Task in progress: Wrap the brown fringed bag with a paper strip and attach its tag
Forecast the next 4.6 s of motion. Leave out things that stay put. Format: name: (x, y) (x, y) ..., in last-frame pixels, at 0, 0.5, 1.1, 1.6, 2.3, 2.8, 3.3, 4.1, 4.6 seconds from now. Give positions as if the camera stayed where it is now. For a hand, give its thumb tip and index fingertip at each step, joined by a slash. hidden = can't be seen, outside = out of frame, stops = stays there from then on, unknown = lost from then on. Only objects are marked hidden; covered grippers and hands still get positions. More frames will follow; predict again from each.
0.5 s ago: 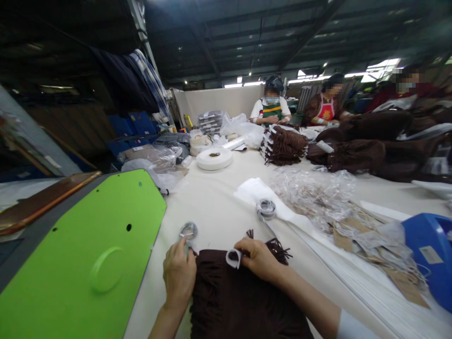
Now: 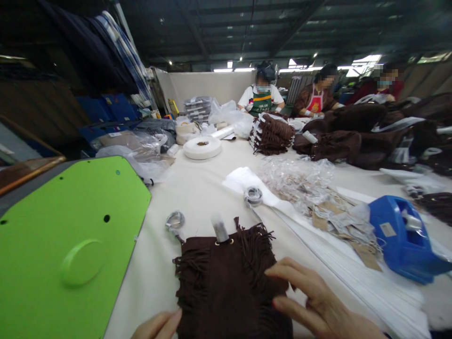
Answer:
brown fringed bag: (230, 287) (230, 274) (238, 253) (240, 242) (247, 244) (253, 246) (253, 248) (248, 244) (239, 250)
right hand: (277, 300)/(264, 278) (315, 294)/(306, 289) (292, 284)/(286, 269) (275, 248)/(271, 246) (281, 247)/(276, 245) (283, 247)/(277, 244) (282, 249)/(277, 246) (281, 249)/(277, 242) (276, 262)/(280, 254)

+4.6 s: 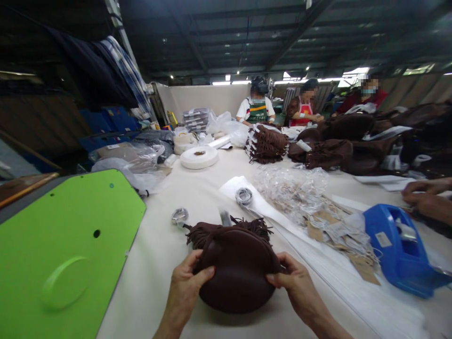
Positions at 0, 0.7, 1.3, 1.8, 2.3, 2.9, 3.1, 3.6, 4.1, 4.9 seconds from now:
brown fringed bag: (234, 264) (233, 263) (233, 258) (233, 258) (232, 258) (228, 258) (227, 256) (225, 256) (226, 256) (221, 258)
left hand: (216, 267)/(211, 256) (210, 272)/(210, 261) (207, 280)/(192, 276) (201, 273)/(191, 271) (201, 272)/(205, 253) (197, 265)/(193, 258) (197, 270)/(192, 268) (195, 269)/(183, 274) (193, 272)/(185, 271) (188, 275)/(175, 283)
right hand: (267, 279)/(271, 270) (270, 277)/(262, 267) (265, 280)/(276, 279) (266, 277)/(276, 279) (265, 276)/(262, 257) (263, 267)/(271, 265) (260, 270)/(274, 269) (259, 266)/(273, 266) (258, 267)/(260, 257) (256, 264)/(266, 265)

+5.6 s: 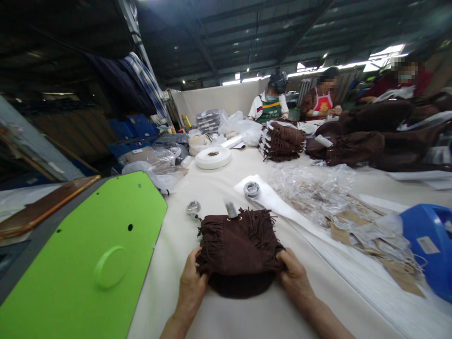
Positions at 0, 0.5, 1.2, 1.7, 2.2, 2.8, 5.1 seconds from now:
brown fringed bag: (239, 252) (240, 250) (238, 256) (238, 256) (237, 255) (237, 255) (257, 216)
left hand: (210, 263)/(202, 249) (209, 263)/(207, 260) (200, 276)/(187, 267) (243, 278)/(257, 263) (240, 286)/(258, 271) (257, 303)/(260, 275) unknown
right hand: (279, 263)/(278, 268) (278, 260)/(281, 261) (279, 266)/(280, 269) (280, 268)/(284, 267) (300, 259)/(300, 262) (281, 263)/(280, 250) unknown

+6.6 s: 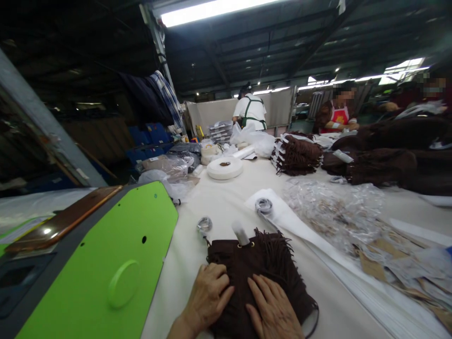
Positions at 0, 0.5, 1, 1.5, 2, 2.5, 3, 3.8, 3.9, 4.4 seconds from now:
left hand: (233, 285)/(232, 288) (212, 265)/(218, 258) (195, 266)/(192, 273) (212, 255)/(210, 261) (256, 288)/(254, 269) (254, 291)/(253, 271) (253, 288)/(252, 269) (254, 291)/(253, 270) stops
right hand: (250, 302)/(249, 279) (249, 302)/(249, 279) (249, 302)/(249, 279) (250, 301)/(249, 279) (260, 296)/(253, 277) (278, 272)/(266, 265) (305, 254)/(293, 251) (273, 261)/(264, 246) (275, 267)/(266, 250) (306, 328)/(285, 310)

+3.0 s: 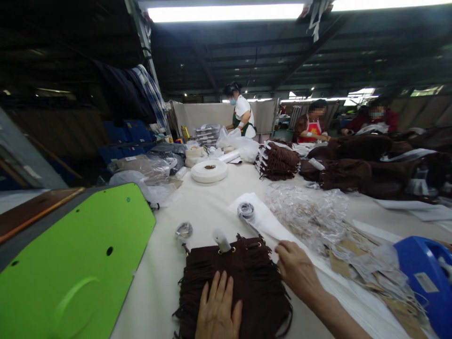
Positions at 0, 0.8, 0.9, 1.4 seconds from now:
right hand: (283, 258)/(272, 256) (253, 267)/(244, 252) (255, 273)/(246, 255) (282, 334)/(263, 318)

